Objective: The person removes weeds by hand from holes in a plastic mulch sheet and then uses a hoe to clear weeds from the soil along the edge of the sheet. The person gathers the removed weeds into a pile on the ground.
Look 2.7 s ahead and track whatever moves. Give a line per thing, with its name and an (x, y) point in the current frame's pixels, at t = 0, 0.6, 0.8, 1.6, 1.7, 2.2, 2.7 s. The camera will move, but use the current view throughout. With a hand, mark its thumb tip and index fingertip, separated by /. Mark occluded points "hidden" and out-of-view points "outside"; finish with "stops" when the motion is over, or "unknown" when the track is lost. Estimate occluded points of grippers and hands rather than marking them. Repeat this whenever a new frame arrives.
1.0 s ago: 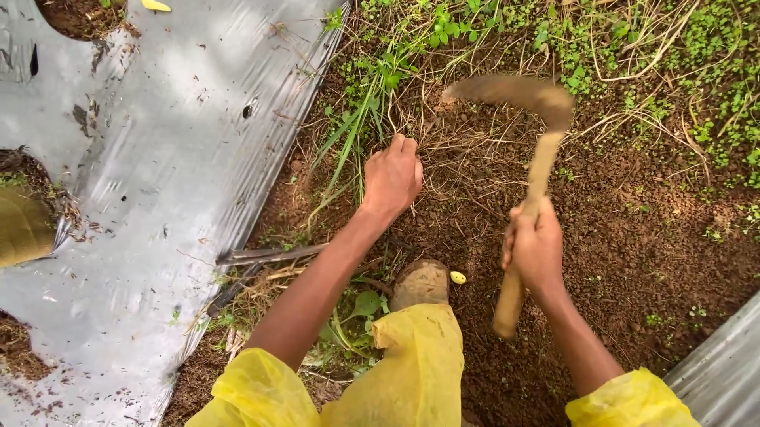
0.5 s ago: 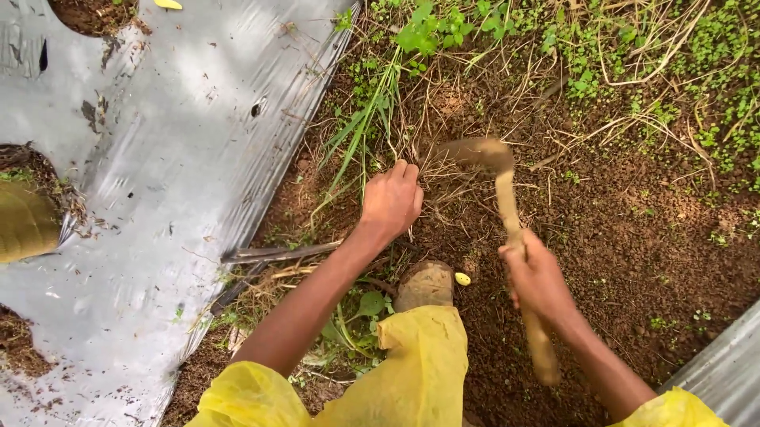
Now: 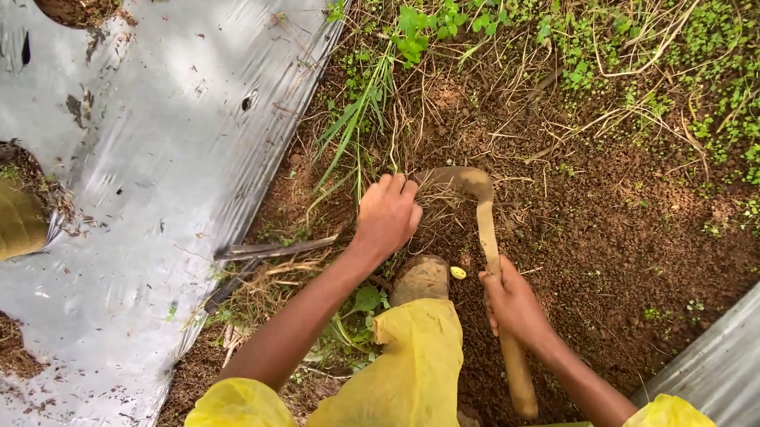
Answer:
sickle with wooden handle: (488, 237) (527, 226) (472, 261) (599, 205) (599, 204) (587, 209) (584, 207)
bunch of dry weed stems: (427, 206) (434, 216) (414, 231) (377, 215) (348, 230) (312, 270) (314, 261)
left hand: (408, 198)/(412, 191) (433, 220)/(445, 189) (426, 229)/(450, 208) (388, 224)/(394, 221) (358, 222)/(361, 225) (341, 226)/(337, 202) (327, 255)/(325, 241)
right hand: (490, 273)/(481, 281) (516, 259)/(507, 264) (481, 289)/(469, 297) (581, 236)/(581, 239) (581, 234)/(582, 237) (571, 239)/(573, 241) (568, 236)/(570, 239)

